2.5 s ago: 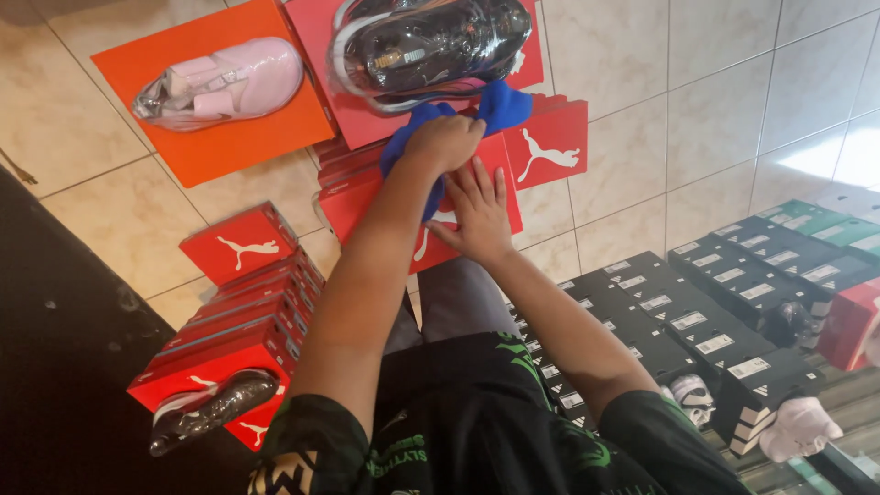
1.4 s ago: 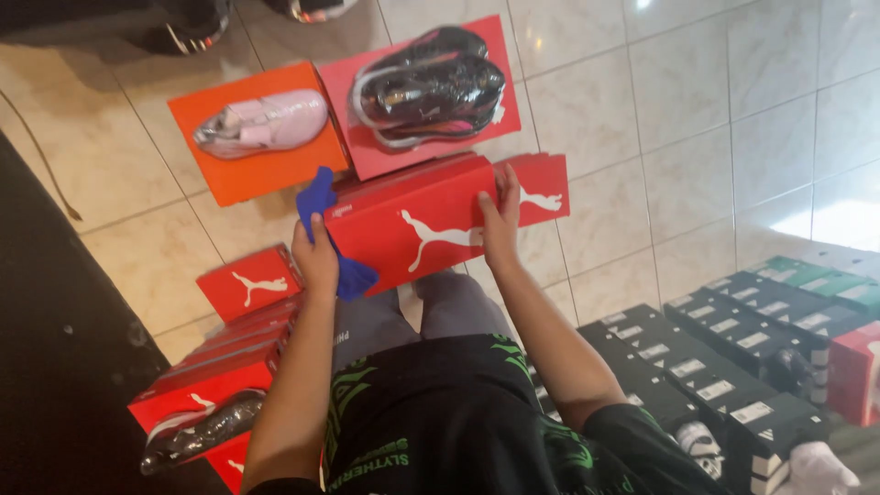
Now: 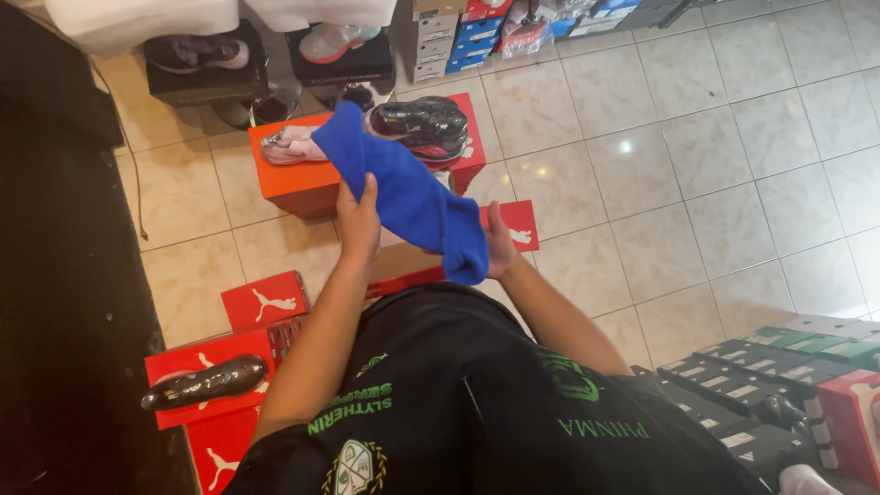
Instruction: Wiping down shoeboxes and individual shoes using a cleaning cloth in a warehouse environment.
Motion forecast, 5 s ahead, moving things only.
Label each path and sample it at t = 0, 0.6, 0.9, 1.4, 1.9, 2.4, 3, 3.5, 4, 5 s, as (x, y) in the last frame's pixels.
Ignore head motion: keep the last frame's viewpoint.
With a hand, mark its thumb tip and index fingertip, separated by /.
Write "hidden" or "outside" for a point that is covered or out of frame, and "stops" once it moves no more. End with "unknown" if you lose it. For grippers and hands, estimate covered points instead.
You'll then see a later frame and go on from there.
blue cleaning cloth: (404, 193) (455, 211) (427, 242) (426, 244) (435, 248) (433, 251) (443, 251) (451, 250) (447, 252) (403, 278)
red Puma shoebox: (413, 247) (414, 229) (425, 228) (412, 238) (415, 239) stops
left hand: (373, 176)/(362, 160) (391, 230)/(382, 206) (378, 249)/(376, 257) (365, 253)/(360, 249) (369, 263)/(364, 257) (372, 267)/(367, 262) stops
right hand: (490, 204)/(439, 214) (454, 225)/(460, 205) (453, 255)/(441, 245) (434, 257)/(436, 238) (434, 264)/(436, 247) (438, 269)/(430, 247) (446, 272)/(440, 250) (455, 271)/(449, 248) (455, 269)/(448, 255) (424, 290)/(412, 279)

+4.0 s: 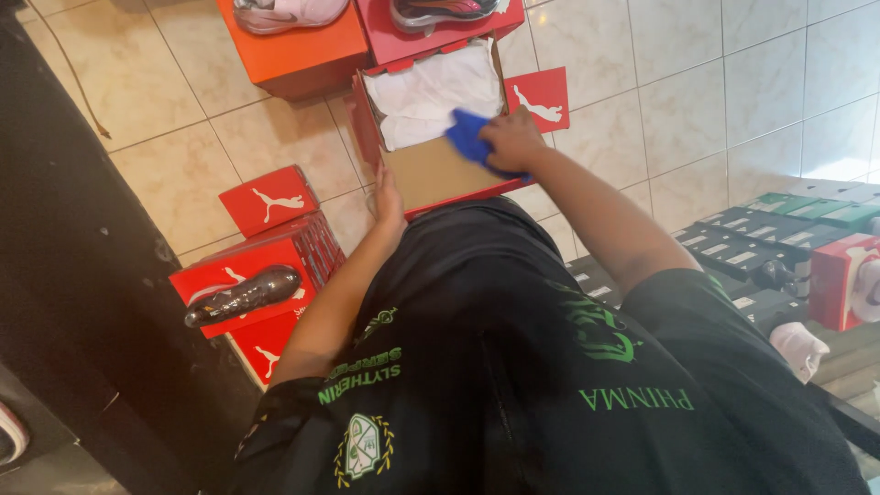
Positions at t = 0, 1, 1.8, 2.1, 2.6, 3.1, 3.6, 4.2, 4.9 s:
blue cleaning cloth: (472, 138) (426, 171) (466, 138) (414, 152) (559, 160) (527, 186) (452, 226) (252, 281) (259, 269)
red Puma shoebox: (440, 129) (443, 126) (445, 132) (445, 131) (426, 130) (427, 148) (356, 189) (153, 256) (191, 255)
left hand: (388, 168)/(379, 159) (387, 166)/(380, 157) (390, 166)/(384, 159) (389, 159)/(391, 162) (366, 147)/(378, 162) (357, 177)/(352, 174) (289, 218)/(292, 207) (96, 278)/(104, 272) (156, 275)/(163, 270)
right hand: (482, 158)/(473, 141) (451, 184)/(435, 171) (463, 157)/(458, 138) (430, 168)/(415, 152) (557, 117)/(541, 119) (506, 151)/(501, 145) (432, 198)/(427, 201) (236, 258)/(233, 251) (250, 253)/(245, 249)

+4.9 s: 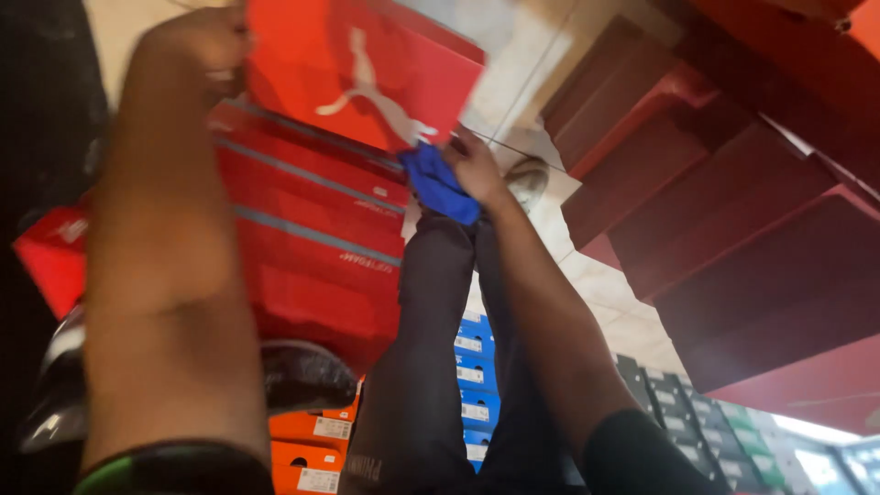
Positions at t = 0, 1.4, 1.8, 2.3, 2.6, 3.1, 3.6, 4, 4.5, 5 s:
blue cleaning cloth: (437, 183) (506, 278) (588, 375) (702, 387) (768, 316) (836, 268) (832, 285) outside outside outside
red Puma shoebox: (360, 76) (459, 49) stops
left hand: (255, 37)/(273, 36) (507, 164)/(515, 111) (651, 391)/(677, 363) (728, 374)/(736, 356) (763, 309)/(786, 277) (762, 211)/(755, 178) (776, 227)/(767, 206) (877, 329)/outside outside outside
right hand: (442, 144)/(436, 123) (538, 245)/(499, 249) (606, 327)/(563, 302) (693, 378)/(695, 347) (777, 318)/(775, 304) (828, 264)/(853, 271) (836, 282)/(834, 275) outside outside outside

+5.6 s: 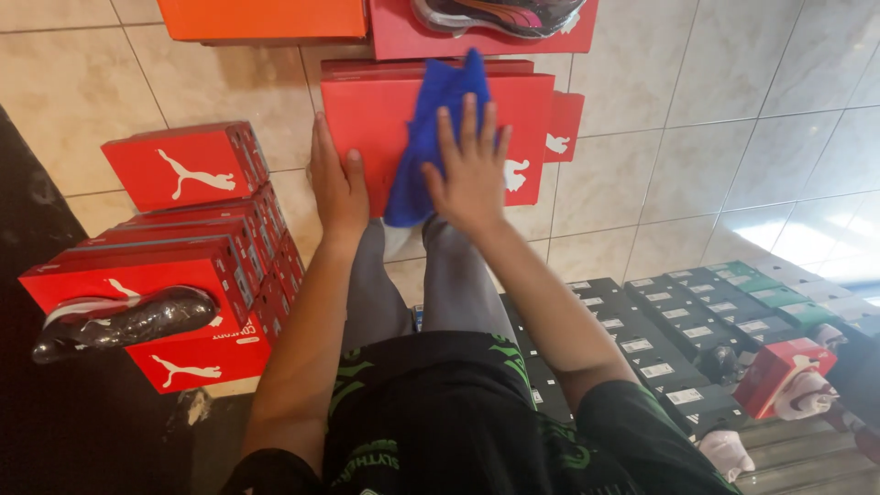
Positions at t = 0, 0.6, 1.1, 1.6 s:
blue cleaning cloth: (432, 138) (469, 115) (518, 125) (463, 153)
red Puma shoebox: (435, 143) (437, 141) (450, 128) (437, 125)
right hand: (424, 166)/(437, 114) (452, 146)/(479, 85) (501, 154)/(537, 93) (446, 190)/(459, 133)

